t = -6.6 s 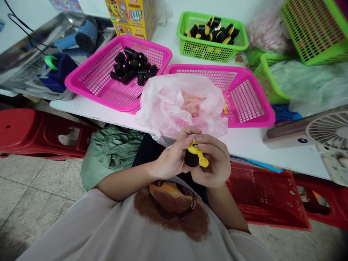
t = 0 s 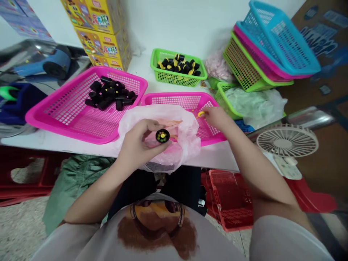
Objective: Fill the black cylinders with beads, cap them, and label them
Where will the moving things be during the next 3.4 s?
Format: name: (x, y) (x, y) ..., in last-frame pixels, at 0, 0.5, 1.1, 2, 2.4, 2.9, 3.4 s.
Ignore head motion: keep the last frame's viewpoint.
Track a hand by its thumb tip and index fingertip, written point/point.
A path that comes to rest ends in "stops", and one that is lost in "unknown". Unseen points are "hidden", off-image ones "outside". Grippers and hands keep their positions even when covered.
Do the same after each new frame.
black cylinder: (162, 136) (164, 159) (162, 176) (180, 188) (196, 106) hidden hidden
yellow cap with tab: (201, 114) (173, 158) (166, 168) (185, 188) (193, 104) hidden hidden
left hand: (169, 142)/(159, 133) (176, 173)/(172, 150) (163, 159)/(169, 145) (179, 189)/(199, 185) (142, 185)/(142, 197) (124, 165)/(134, 166) (132, 103)/(127, 106)
right hand: (200, 114)/(200, 118) (175, 153)/(184, 154) (166, 172)/(162, 166) (182, 193)/(166, 167) (187, 110)/(193, 100) (177, 56)/(185, 41) (222, 185)/(221, 189)

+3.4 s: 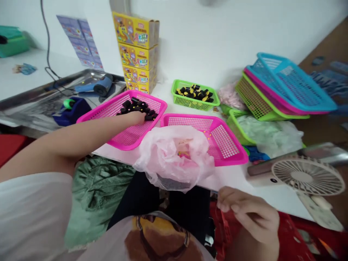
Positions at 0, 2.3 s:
left hand: (153, 119)/(148, 120) (140, 188)/(173, 169)
right hand: (236, 207)/(234, 209) (199, 149)/(192, 149)

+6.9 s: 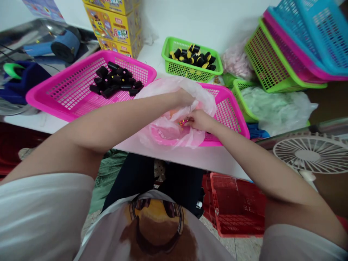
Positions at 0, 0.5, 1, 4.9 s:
small pink cap: (184, 121) (180, 124) (206, 122) (187, 123)
right hand: (184, 124)/(177, 123) (181, 126)/(174, 125) (204, 126)/(202, 120) (187, 125)/(182, 124)

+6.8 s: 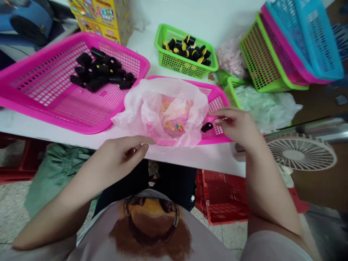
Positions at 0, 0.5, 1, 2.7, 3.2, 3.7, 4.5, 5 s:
small pink cap: (212, 119) (224, 126) (215, 143) hidden hidden hidden hidden hidden
black cylinder: hidden hidden hidden (145, 162) (184, 116) (181, 121) (179, 124) (179, 123)
left hand: (146, 145)/(151, 144) (101, 85)/(100, 89) unknown
right hand: (217, 120)/(207, 117) (217, 129)/(220, 117) (207, 149)/(215, 141) (181, 129)/(180, 133) (180, 126)/(178, 127) (181, 127)/(179, 129) (179, 124)/(176, 122) (182, 123)/(176, 121)

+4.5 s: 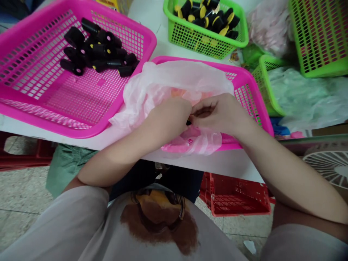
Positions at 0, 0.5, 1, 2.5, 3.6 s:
black cylinder: (189, 120) (189, 119) (190, 118) (190, 113) (190, 115)
left hand: (187, 126)/(180, 122) (185, 125)/(180, 120) (187, 124)/(182, 120) (185, 119)/(182, 112) (183, 118)/(183, 119)
right hand: (190, 121)/(186, 119) (194, 120)/(187, 118) (190, 112)/(192, 110) (188, 126)/(194, 126) (198, 121)/(194, 119)

